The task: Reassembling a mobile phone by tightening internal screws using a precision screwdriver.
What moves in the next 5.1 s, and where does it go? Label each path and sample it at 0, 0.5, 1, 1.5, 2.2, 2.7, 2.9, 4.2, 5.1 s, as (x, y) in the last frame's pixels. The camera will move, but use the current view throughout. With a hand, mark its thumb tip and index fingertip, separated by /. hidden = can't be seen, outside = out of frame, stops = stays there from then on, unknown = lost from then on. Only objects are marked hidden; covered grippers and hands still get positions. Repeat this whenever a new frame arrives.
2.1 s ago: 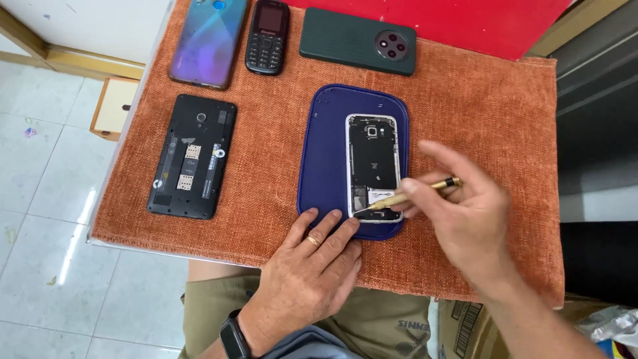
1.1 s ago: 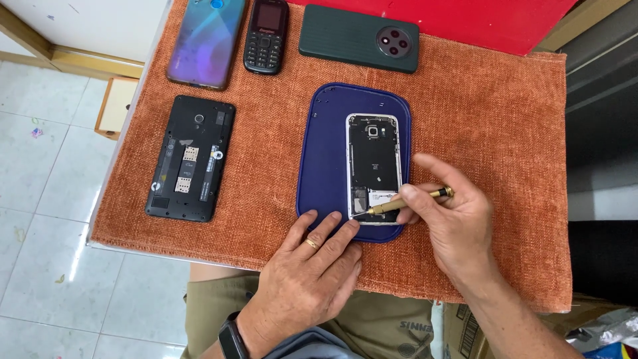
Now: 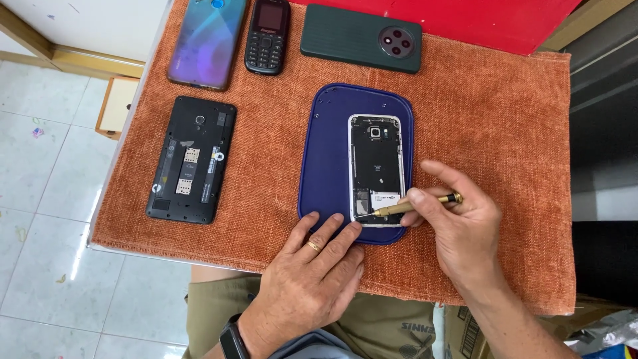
gold precision screwdriver: (407, 207) (406, 207) (410, 207) (407, 208) (388, 213) (370, 219) (378, 215) (361, 209) hidden
left hand: (366, 266)/(361, 252) (365, 266)/(361, 251) (365, 264)/(360, 251) (363, 266)/(360, 252) (362, 268)/(358, 254) (360, 266)/(355, 253) (366, 273)/(358, 254) (352, 243)/(351, 255) (352, 237)/(354, 259)
right hand: (414, 198)/(423, 164) (413, 197)/(423, 165) (420, 194)/(427, 166) (414, 197)/(422, 170) (354, 206)/(357, 195) (366, 216)/(347, 186) (359, 213)/(358, 177) (359, 223)/(351, 181) (358, 221)/(333, 182)

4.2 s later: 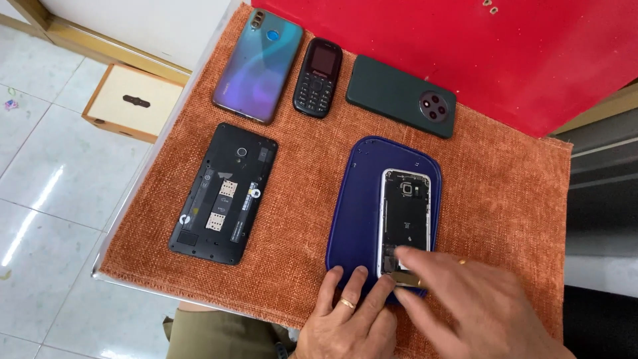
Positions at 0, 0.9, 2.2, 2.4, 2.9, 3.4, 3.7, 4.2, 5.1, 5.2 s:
gold precision screwdriver: (407, 279) hidden hidden hidden (487, 191) (467, 175) (467, 172) (475, 177) stops
left hand: (391, 310)/(383, 320) (388, 302)/(384, 323) (397, 319)/(389, 325) (397, 321)/(391, 323) (395, 318)/(388, 333) (398, 317)/(384, 326) (397, 314)/(381, 326) (395, 259)/(383, 252) (432, 172)/(430, 163) (432, 168)/(434, 162)
right hand: (400, 291)/(401, 250) (405, 293)/(396, 256) (420, 300)/(402, 276) (421, 299)/(405, 270) (497, 187)/(509, 162) (473, 170)/(486, 151) (475, 169)/(488, 148) (482, 171)/(493, 151) stops

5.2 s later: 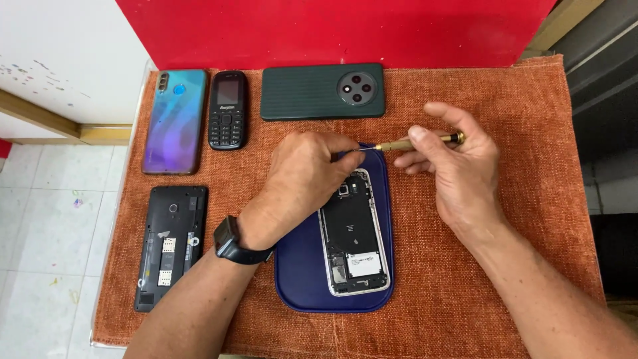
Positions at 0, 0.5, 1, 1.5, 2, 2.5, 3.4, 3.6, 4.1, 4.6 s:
gold precision screwdriver: (409, 145) (407, 151) (403, 176) (402, 175) (392, 179) (389, 200) (377, 213) stops
left hand: (357, 156)/(361, 147) (331, 148)/(338, 141) (278, 192)/(287, 193) (290, 219)/(286, 228) (294, 229)/(281, 239) (299, 235)/(277, 245) (316, 246)/(274, 246) (323, 250)/(271, 242) (338, 252)/(294, 239) (331, 252)/(291, 250)
right hand: (414, 134)/(426, 106) (407, 141)/(415, 112) (404, 164)/(411, 133) (404, 158)/(398, 143) (397, 167)/(402, 166) (388, 182)/(386, 174) (378, 204)/(373, 190) (377, 206)/(372, 190) stops

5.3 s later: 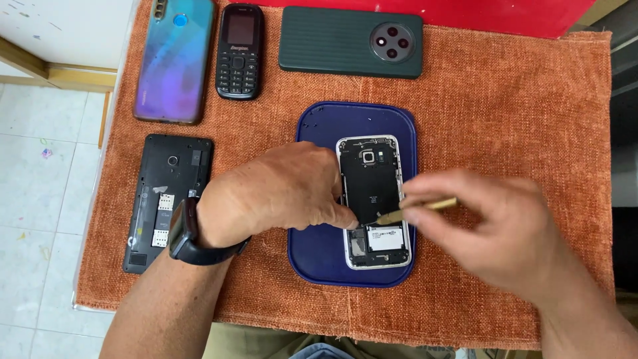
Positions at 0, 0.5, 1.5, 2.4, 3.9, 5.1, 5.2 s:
gold precision screwdriver: (409, 212) (361, 229) hidden (362, 227) hidden (426, 112) (423, 110)
left hand: (353, 227)/(311, 219) (355, 229)/(310, 230) (353, 222)/(311, 222) (358, 230)/(311, 225) (328, 213)/(302, 229) (346, 224)/(315, 218) (347, 224)/(313, 219)
right hand: (414, 221)/(410, 197) (362, 227)/(337, 198) (366, 230)/(331, 211) (358, 237)/(343, 189) (357, 238)/(329, 209) (430, 105)/(446, 70) (429, 104)/(444, 68)

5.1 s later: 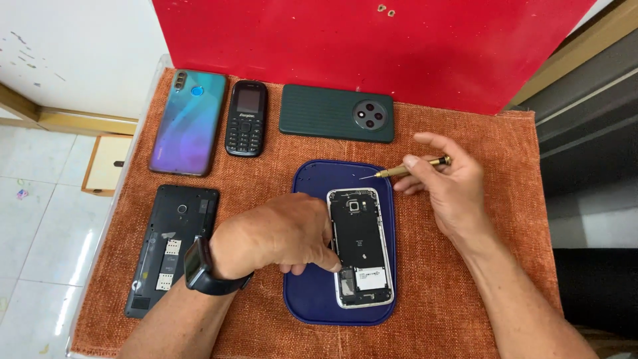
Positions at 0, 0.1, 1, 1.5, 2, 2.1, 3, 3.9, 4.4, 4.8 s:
gold precision screwdriver: (405, 169) (402, 167) (435, 304) (422, 306) (421, 307) (421, 308) (422, 309) (422, 315) (397, 315) (387, 322)
left hand: (342, 265)/(314, 260) (344, 264)/(312, 260) (320, 278)/(310, 289) (334, 341)/(334, 308) (337, 343)/(332, 310) (337, 343)/(333, 309) (354, 341)/(364, 307) (359, 343)/(350, 303) (354, 346)/(349, 303) (352, 343)/(347, 300)
right hand: (408, 164)/(418, 137) (407, 163)/(417, 135) (441, 288)/(446, 267) (429, 298)/(439, 274) (426, 298)/(436, 278) (426, 300)/(437, 280) (427, 300)/(441, 280) (424, 314)/(438, 292) (374, 307)/(384, 286) (382, 332)/(370, 281)

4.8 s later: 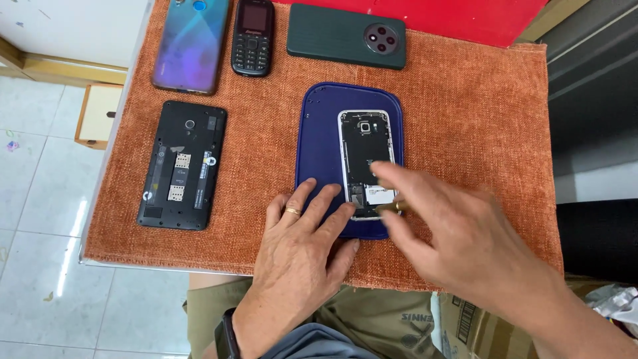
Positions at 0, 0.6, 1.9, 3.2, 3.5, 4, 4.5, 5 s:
gold precision screwdriver: (391, 207) (404, 204) hidden (399, 207) (390, 218) (382, 214) (370, 217) (374, 208)
left hand: (354, 241)/(350, 202) (360, 242)/(359, 203) (367, 237)/(361, 209) (353, 237)/(348, 206) stops
right hand: (385, 221)/(376, 167) (384, 214)/(382, 185) (386, 213)/(372, 187) (388, 211)/(380, 176) (389, 211)/(394, 191) (383, 208)/(383, 185) (382, 221)/(370, 204) (368, 211)/(343, 186)

